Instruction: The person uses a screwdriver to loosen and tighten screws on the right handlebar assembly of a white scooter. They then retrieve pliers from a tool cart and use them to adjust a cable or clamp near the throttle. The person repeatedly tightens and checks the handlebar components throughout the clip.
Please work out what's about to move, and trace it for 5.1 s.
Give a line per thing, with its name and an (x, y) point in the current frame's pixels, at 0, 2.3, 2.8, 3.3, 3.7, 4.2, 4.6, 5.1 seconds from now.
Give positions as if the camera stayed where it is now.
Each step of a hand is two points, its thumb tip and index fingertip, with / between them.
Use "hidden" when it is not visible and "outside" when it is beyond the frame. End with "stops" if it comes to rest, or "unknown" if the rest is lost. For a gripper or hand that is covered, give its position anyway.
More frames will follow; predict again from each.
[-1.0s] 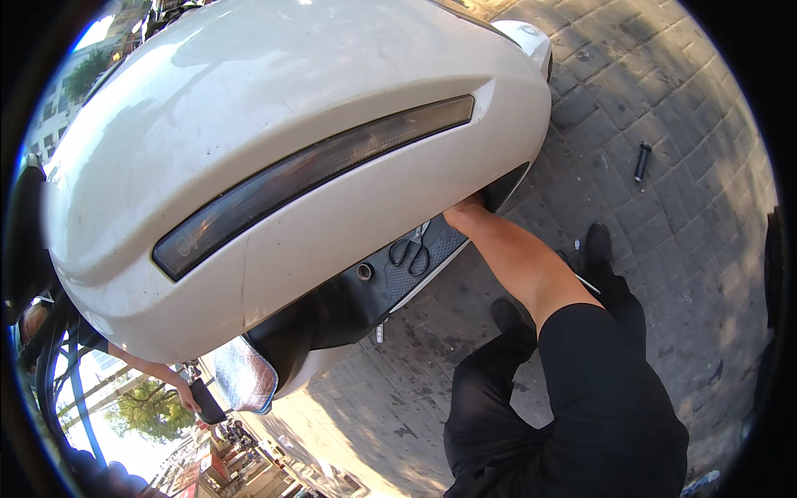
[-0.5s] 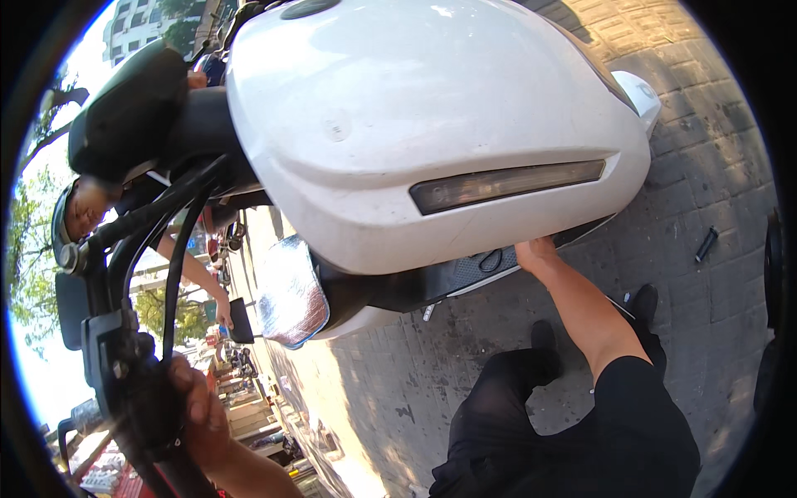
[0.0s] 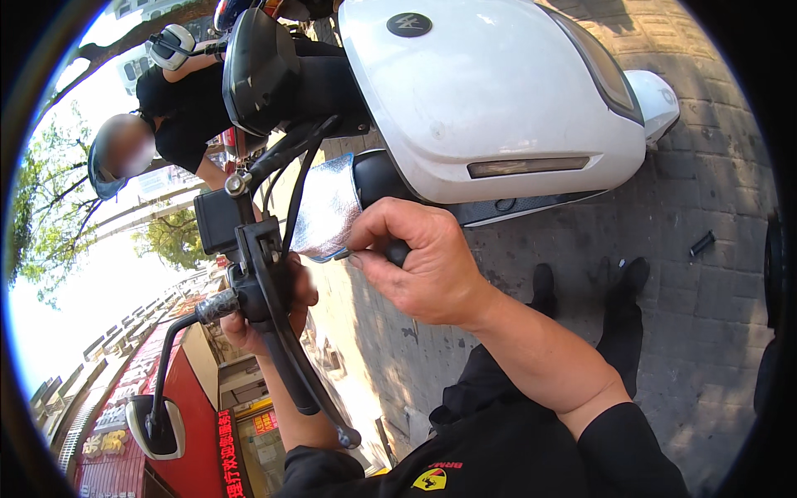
long screwdriver with red and black handle: (396, 253) hidden hidden (566, 217) (552, 282) (554, 224) (558, 214) (556, 209)
left hand: (221, 321)/(273, 244) (220, 314)/(263, 230) (223, 314)/(263, 236) (231, 308)/(275, 233) (251, 291)/(291, 230) (261, 293)/(285, 226) (258, 297)/(282, 233) (257, 298)/(281, 233)

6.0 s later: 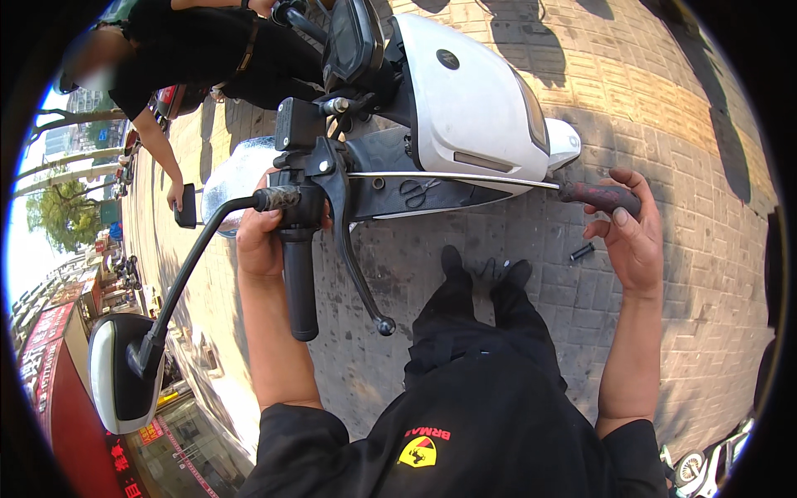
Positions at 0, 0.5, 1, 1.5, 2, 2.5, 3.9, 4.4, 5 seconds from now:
long screwdriver with red and black handle: (508, 181) (506, 181) (507, 180) (506, 179) (505, 178) (504, 174) (501, 167) (523, 201) (350, 228)
left hand: (272, 211)/(292, 165) (274, 209)/(294, 168) (273, 207)/(294, 168) (273, 205)/(294, 169) (270, 208)/(302, 180) (275, 209)/(299, 176) (277, 209)/(287, 166) (305, 231)/(271, 162) (300, 231)/(270, 162)
right hand: (628, 191)/(610, 178) (627, 200)/(602, 179) (626, 186)/(604, 177) (624, 190)/(606, 176) (613, 195)/(596, 179) (629, 184)/(610, 171) (606, 184)/(597, 164) (605, 229)/(611, 202) (321, 223)/(329, 219)

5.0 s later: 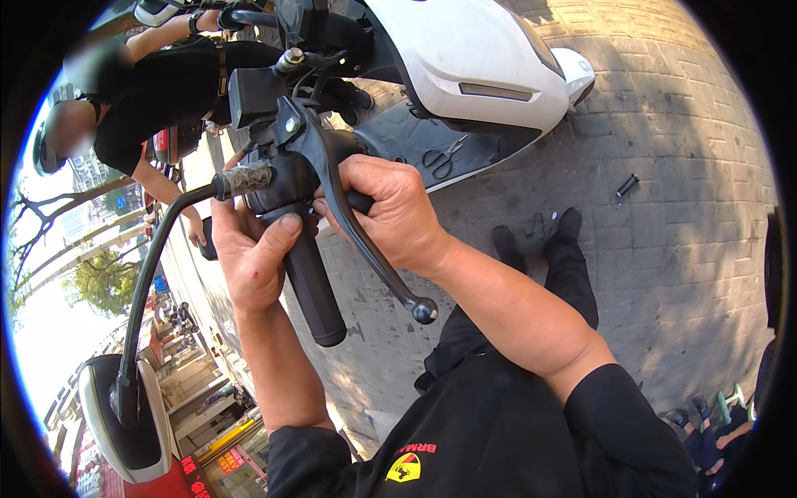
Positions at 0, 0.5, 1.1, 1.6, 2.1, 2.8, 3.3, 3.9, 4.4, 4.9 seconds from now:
long screwdriver with red and black handle: (360, 202) (358, 217) (365, 220) (367, 222) (356, 272) (352, 273) (350, 275) (355, 276) (365, 279) (359, 276)
black throttle grip: (313, 286) (310, 286) (313, 291) (319, 303) (321, 306) (321, 303) (318, 303) (316, 300) (319, 304) (322, 308)
left hand: (298, 218)/(250, 156) (301, 218)/(248, 157) (298, 233)/(238, 167) (307, 243)/(235, 182) (311, 247)/(231, 184) (306, 245)/(230, 181) (308, 241)/(232, 175) (308, 233)/(234, 168) (309, 240)/(230, 183) (309, 245)/(233, 191)
right hand: (324, 205)/(332, 198) (327, 211)/(327, 200) (328, 222)/(330, 212) (330, 222)/(324, 222) (325, 224)/(323, 222) (327, 221)/(318, 224) (325, 221)/(319, 223) (323, 215)/(320, 228) (326, 215)/(311, 220) (321, 212)/(307, 219)

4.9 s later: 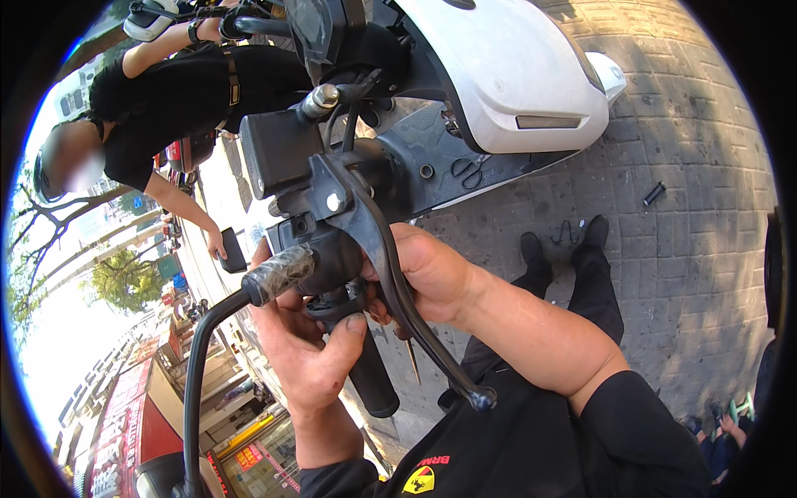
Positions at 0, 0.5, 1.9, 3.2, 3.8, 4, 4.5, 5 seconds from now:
long screwdriver with red and black handle: (407, 339) (398, 323) (385, 297) hidden hidden hidden (471, 202) (462, 198)
black throttle grip: (367, 369) (368, 370) (362, 359) stops
left hand: (354, 313)/(259, 242) (352, 321)/(262, 245) (272, 271)/(292, 227) (321, 305)/(311, 228) (314, 298)/(308, 229) stops
right hand: (363, 268)/(347, 276) (354, 272)/(338, 274) (360, 266)/(357, 264) (366, 269)/(366, 273) (365, 265)/(367, 266) (370, 261)/(370, 260) (369, 258)/(374, 253) (368, 258)/(377, 251)

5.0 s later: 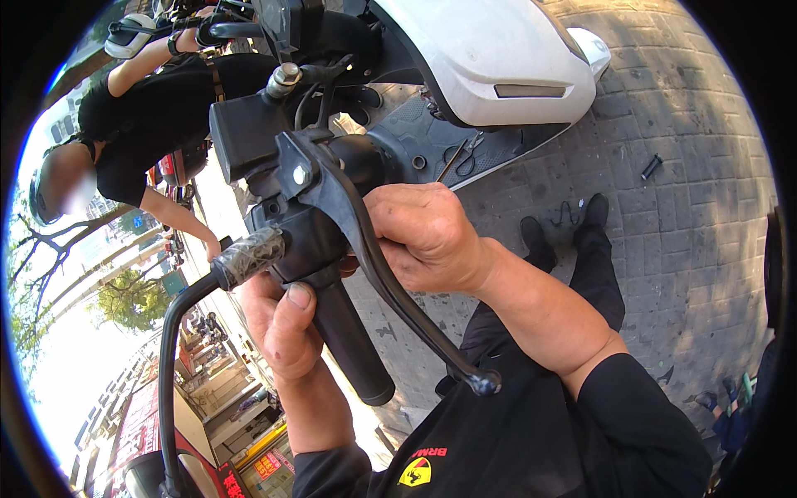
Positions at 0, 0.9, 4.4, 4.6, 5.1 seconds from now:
long screwdriver with red and black handle: (445, 172) (459, 174) hidden (567, 92) (588, 102)
left hand: (295, 293)/(294, 221) (302, 283)/(246, 208) (272, 293)/(214, 232) (280, 284)/(222, 227) (289, 270)/(240, 208)

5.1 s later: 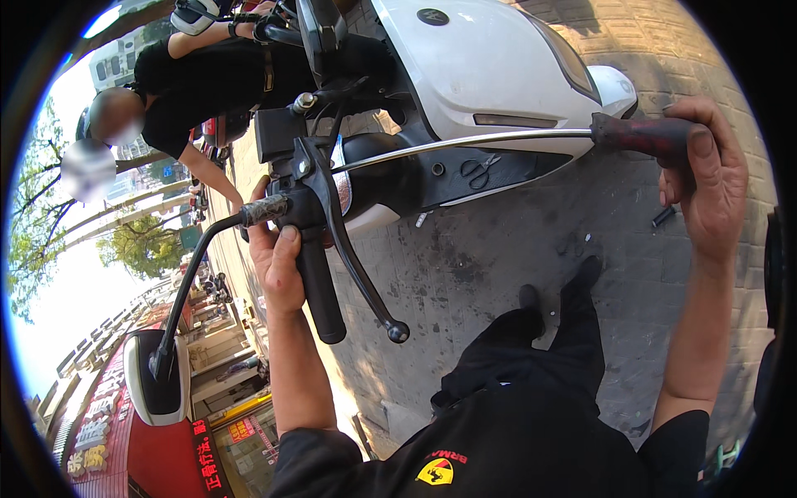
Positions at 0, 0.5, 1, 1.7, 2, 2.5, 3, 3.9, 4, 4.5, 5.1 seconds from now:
long screwdriver with red and black handle: (536, 133) (536, 128) (537, 127) (538, 127) (526, 123) (528, 126) (522, 123) (543, 272) (544, 275) (550, 267) (543, 272)
left hand: (293, 230)/(267, 179) (305, 220)/(282, 174) (308, 223)/(280, 177) (310, 217)/(281, 175) (311, 217)/(282, 178) (309, 216)/(281, 177) (308, 214)/(287, 178) (321, 245)/(278, 181) (322, 247)/(277, 183) (322, 240)/(283, 183) (324, 224)/(303, 177)
right hand: (694, 141)/(664, 103) (671, 123)/(655, 106) (676, 126)/(664, 109) (646, 144)/(647, 106) (635, 134)/(642, 110) (621, 139)/(633, 119) (610, 136)/(633, 120) (587, 312)/(597, 313) (586, 315)/(596, 316) (583, 315)/(597, 317) (578, 324)/(590, 321)

